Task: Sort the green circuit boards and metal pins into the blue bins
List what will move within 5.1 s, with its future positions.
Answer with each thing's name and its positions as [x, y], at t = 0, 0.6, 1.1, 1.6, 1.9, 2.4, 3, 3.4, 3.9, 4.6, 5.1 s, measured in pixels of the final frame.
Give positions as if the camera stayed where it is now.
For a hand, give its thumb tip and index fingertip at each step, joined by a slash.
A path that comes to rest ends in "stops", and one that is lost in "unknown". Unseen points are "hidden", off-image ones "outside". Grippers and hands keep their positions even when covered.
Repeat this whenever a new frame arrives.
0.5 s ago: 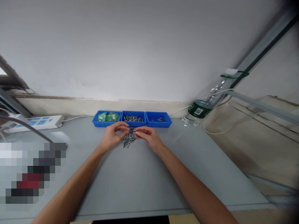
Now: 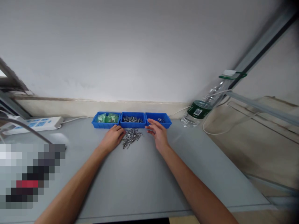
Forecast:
metal pin: hidden hidden hidden hidden hidden hidden hidden hidden hidden [132, 133] [152, 116]
left hand: [124, 133]/[125, 135] [122, 132]/[122, 135] [124, 133]/[124, 135] [131, 135]/[130, 134] [124, 139]/[126, 135] [123, 141]/[126, 136] [129, 136]/[130, 134] [126, 136]/[129, 131] [121, 133]/[125, 131] [130, 133]/[132, 129] [124, 138]/[130, 132]
right hand: [150, 125]/[149, 120] [147, 126]/[146, 122] [146, 127]/[144, 124] [133, 136]/[133, 134] [147, 125]/[146, 120] [148, 125]/[147, 120] [135, 135]/[134, 132] [137, 133]/[135, 130] [147, 127]/[146, 122] [135, 135]/[133, 132] [151, 124]/[151, 119]

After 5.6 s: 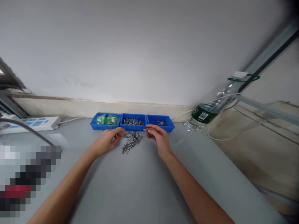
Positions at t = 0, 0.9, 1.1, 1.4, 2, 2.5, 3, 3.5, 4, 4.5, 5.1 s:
left hand: [120, 137]/[125, 135] [122, 137]/[127, 134] [120, 136]/[125, 135] [120, 136]/[126, 132] [130, 137]/[132, 133] [122, 139]/[122, 140] [127, 138]/[125, 138] [128, 138]/[129, 136] [126, 139]/[127, 141] [127, 138]/[128, 139] [130, 139]/[131, 140]
right hand: [148, 130]/[146, 126] [150, 128]/[149, 123] [154, 128]/[153, 121] [151, 130]/[149, 123] [135, 140]/[132, 136] [152, 129]/[151, 121] [140, 135]/[138, 132] [136, 139]/[134, 136] [151, 130]/[150, 122] [145, 133]/[141, 129] [136, 139]/[134, 136]

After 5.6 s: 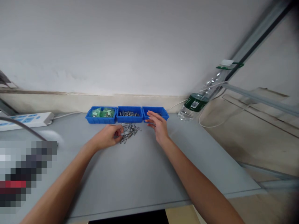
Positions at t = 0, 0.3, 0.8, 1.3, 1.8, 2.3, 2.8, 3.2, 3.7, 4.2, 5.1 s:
metal pin: hidden hidden [127, 127] [134, 124] hidden hidden hidden hidden hidden hidden hidden
left hand: [120, 137]/[122, 135] [117, 134]/[119, 134] [122, 130]/[123, 129] [121, 130]/[124, 129] [116, 131]/[117, 134] [124, 129]/[123, 130] [126, 132]/[124, 130] [119, 139]/[122, 136] [120, 133]/[124, 132] [126, 128]/[126, 127] [119, 139]/[124, 133]
right hand: [149, 116]/[148, 111] [147, 117]/[145, 113] [132, 129]/[130, 125] [137, 124]/[135, 122] [148, 118]/[148, 111] [133, 129]/[131, 126] [132, 128]/[131, 127] [148, 117]/[149, 111] [143, 121]/[142, 116] [133, 128]/[132, 123] [143, 121]/[142, 114]

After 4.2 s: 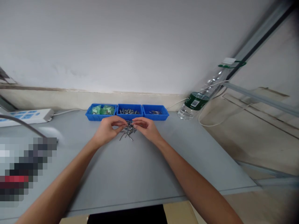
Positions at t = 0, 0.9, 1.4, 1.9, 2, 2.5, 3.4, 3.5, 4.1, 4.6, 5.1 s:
metal pin: hidden hidden [129, 127] [145, 116] hidden hidden hidden hidden hidden hidden hidden
metal pin: hidden hidden hidden hidden hidden [131, 130] [142, 116] hidden hidden hidden hidden
left hand: [126, 125]/[126, 125] [119, 136]/[124, 130] [126, 128]/[127, 127] [128, 135]/[131, 133] [128, 136]/[131, 137] [129, 132]/[130, 133] [115, 145]/[120, 139] [114, 144]/[120, 139] [125, 129]/[125, 130] [124, 128]/[124, 130] [121, 131]/[121, 132]
right hand: [133, 126]/[132, 121] [143, 119]/[143, 112] [131, 129]/[130, 126] [144, 116]/[144, 112] [147, 116]/[148, 109] [141, 119]/[139, 117] [144, 118]/[142, 113] [147, 117]/[145, 110] [134, 126]/[132, 122] [131, 129]/[130, 127] [147, 115]/[148, 109]

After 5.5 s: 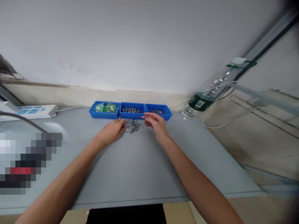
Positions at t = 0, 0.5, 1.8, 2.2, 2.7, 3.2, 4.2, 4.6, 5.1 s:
metal pin: hidden hidden [128, 126] [131, 127] [140, 119] hidden hidden hidden hidden
metal pin: hidden hidden hidden hidden hidden hidden [131, 127] [145, 116] hidden
left hand: [125, 127]/[125, 128] [129, 127]/[128, 128] [127, 128]/[126, 130] [129, 127]/[129, 128] [128, 129]/[131, 128] [126, 129]/[126, 131] [129, 128]/[130, 128] [128, 129]/[132, 128] [122, 127]/[123, 131]
right hand: [145, 118]/[144, 114] [134, 128]/[132, 125] [141, 121]/[139, 118] [133, 130]/[131, 127] [141, 120]/[139, 118] [147, 118]/[147, 110] [134, 129]/[131, 127] [147, 117]/[145, 113] [149, 117]/[147, 112]

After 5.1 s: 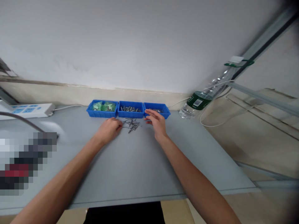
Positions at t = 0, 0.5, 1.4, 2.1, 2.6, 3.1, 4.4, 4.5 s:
metal pin: hidden [123, 125] [130, 124] hidden hidden hidden hidden hidden
left hand: [120, 126]/[121, 130] [120, 125]/[121, 124] [128, 124]/[128, 124] [123, 125]/[122, 128] [127, 126]/[127, 127] unknown
right hand: [147, 116]/[145, 110] [146, 117]/[144, 111] [134, 125]/[132, 122] [146, 115]/[145, 111] [132, 126]/[131, 123] [153, 110]/[151, 108] [149, 111]/[151, 108] [154, 109]/[156, 106]

